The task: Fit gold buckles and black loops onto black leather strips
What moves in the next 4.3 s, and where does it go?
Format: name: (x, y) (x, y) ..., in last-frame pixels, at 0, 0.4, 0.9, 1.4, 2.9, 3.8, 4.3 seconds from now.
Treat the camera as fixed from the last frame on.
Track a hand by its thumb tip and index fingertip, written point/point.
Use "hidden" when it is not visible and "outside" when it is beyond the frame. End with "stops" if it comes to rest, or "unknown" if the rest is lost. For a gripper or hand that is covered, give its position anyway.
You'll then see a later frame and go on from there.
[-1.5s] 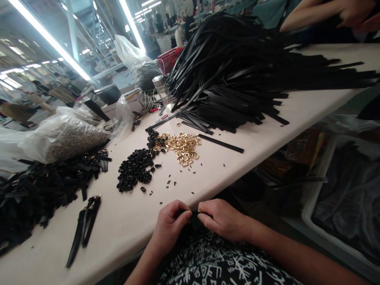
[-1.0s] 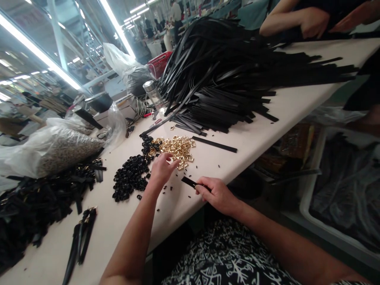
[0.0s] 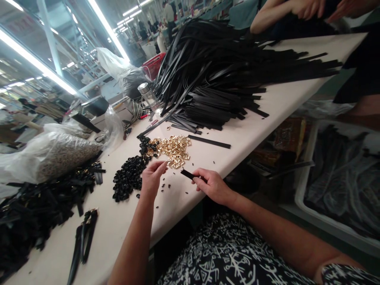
black leather strip: (192, 177) (185, 177) (188, 178) (189, 185) (181, 188) (180, 204) (177, 197)
gold buckle: (167, 164) (172, 172) (183, 177) (184, 183) (184, 188) (187, 205) (182, 197)
left hand: (166, 163)/(167, 163) (169, 171)/(169, 171) (179, 177)/(178, 171) (183, 181)/(179, 179) (183, 189)/(181, 187) (182, 207)/(182, 206) (180, 197)/(175, 200)
right hand: (194, 179)/(191, 181) (185, 179)/(180, 178) (186, 181)/(184, 183) (185, 189)/(188, 192) (187, 193)/(192, 199) (185, 210)/(191, 219) (183, 201)/(188, 211)

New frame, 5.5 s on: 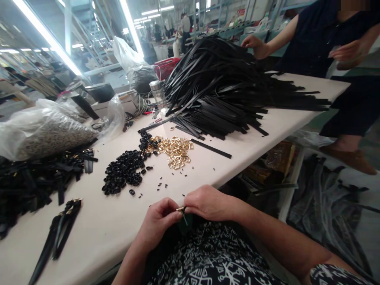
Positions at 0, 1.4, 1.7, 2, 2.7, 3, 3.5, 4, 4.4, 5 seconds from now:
black leather strip: (186, 215) (176, 158) (169, 163) (166, 168) (167, 166) (164, 170) (161, 172) (162, 174) (162, 179) (163, 178)
gold buckle: (180, 209) (180, 189) (180, 189) (182, 188) hidden hidden hidden hidden hidden hidden
small black loop: hidden hidden hidden hidden (148, 172) (163, 185) (166, 189) (169, 190) (174, 191) (177, 192)
left hand: (183, 212)/(177, 215) (180, 194)/(181, 190) (145, 193)/(145, 193) (134, 180)/(135, 180) (150, 173)/(147, 172) (164, 187)/(161, 181) (165, 189)/(165, 186) (166, 189)/(165, 187) (171, 194)/(171, 190) (174, 196)/(175, 192)
right hand: (186, 210)/(193, 211) (175, 184)/(173, 186) (175, 186)/(178, 189) (176, 186)/(179, 190) (175, 185)/(177, 187) (173, 188)/(174, 191) (170, 191)/(172, 194) (172, 194)/(173, 197) (176, 195)/(180, 200) (179, 197)/(176, 200)

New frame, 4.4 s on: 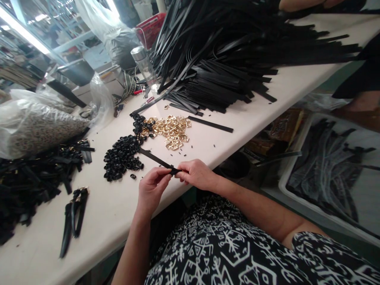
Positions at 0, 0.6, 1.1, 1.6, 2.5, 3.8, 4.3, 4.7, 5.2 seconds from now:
black leather strip: (210, 124) (210, 124) (210, 124) (210, 124) (210, 124) (210, 124) (205, 121) (183, 152) (179, 182)
right hand: (176, 175)/(180, 180) (179, 177)/(176, 180) (175, 175)/(175, 177) (177, 173)/(177, 178) (176, 175)/(178, 180) (186, 149)/(182, 149) (212, 124)/(213, 127) (200, 152)/(199, 160) (179, 186)/(175, 178)

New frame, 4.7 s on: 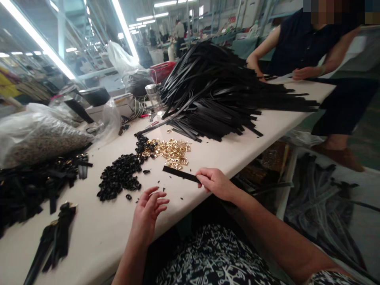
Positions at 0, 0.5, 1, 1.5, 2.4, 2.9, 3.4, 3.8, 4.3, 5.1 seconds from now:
black leather strip: (183, 175) (176, 206) (189, 188) (189, 199) (178, 206) (185, 206) (184, 202) (182, 203) (179, 201) (188, 187)
left hand: (157, 194)/(156, 190) (164, 198)/(160, 202) (181, 206)/(182, 198) (182, 216)/(179, 215) (175, 206)/(173, 212) (176, 208)/(180, 204) (160, 209)/(165, 213) (168, 203)/(169, 210) (173, 199)/(174, 209) (135, 169)/(137, 170)
right hand: (198, 176)/(197, 184) (176, 211)/(173, 202) (186, 184)/(186, 181) (192, 194)/(189, 176) (179, 210)/(180, 207) (181, 207)/(183, 209) (184, 205)/(186, 203) (179, 209)/(177, 200) (177, 204)/(174, 201) (186, 187)/(184, 189)

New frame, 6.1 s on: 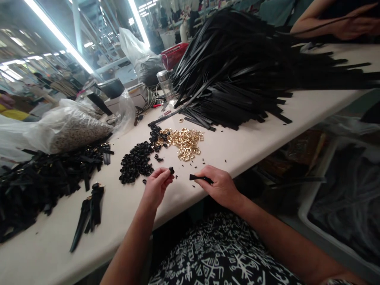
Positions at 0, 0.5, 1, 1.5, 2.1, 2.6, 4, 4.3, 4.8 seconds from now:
black leather strip: (201, 178) (195, 184) (195, 198) (189, 201) (201, 167) (200, 168) (197, 170) (186, 182) (187, 193)
small black loop: (172, 170) (186, 183) (190, 199) hidden hidden hidden hidden hidden hidden
gold buckle: hidden hidden hidden hidden hidden hidden (163, 173) (166, 176) (177, 181)
left hand: (170, 170)/(169, 172) (184, 184)/(181, 186) (190, 202)/(186, 198) (186, 201)/(185, 203) (187, 162)/(185, 154) (193, 167)/(192, 156) (162, 171)/(162, 171) (165, 174)/(164, 173) (173, 186)/(172, 183)
right hand: (197, 179)/(195, 179) (193, 184)/(191, 186) (193, 200)/(188, 189) (186, 205)/(185, 204) (203, 170)/(202, 178) (203, 173)/(203, 179) (199, 174)/(200, 181) (188, 187)/(190, 193) (185, 189)/(184, 198)

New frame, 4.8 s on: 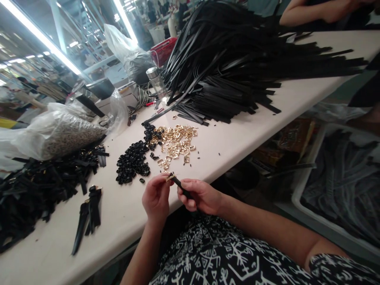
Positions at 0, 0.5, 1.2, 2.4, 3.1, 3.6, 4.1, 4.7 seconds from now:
black leather strip: (182, 188) (179, 177) (188, 185) (187, 186) (185, 184) (194, 190) (188, 193) (182, 160)
gold buckle: (172, 177) (183, 179) (181, 182) (180, 184) (187, 184) (189, 187) (186, 188) (183, 173)
left hand: (168, 182)/(167, 179) (178, 180)/(178, 178) (183, 187)/(180, 181) (181, 186)/(178, 184) (185, 185)/(178, 184) (186, 192)/(184, 183) (188, 191)/(186, 191) (183, 176)/(181, 175)
right hand: (180, 184)/(180, 192) (182, 181)/(183, 187) (187, 186)/(184, 187) (193, 188)/(193, 192) (188, 188)/(190, 192) (190, 190)/(196, 195) (190, 187)/(198, 187) (181, 178)/(179, 173)

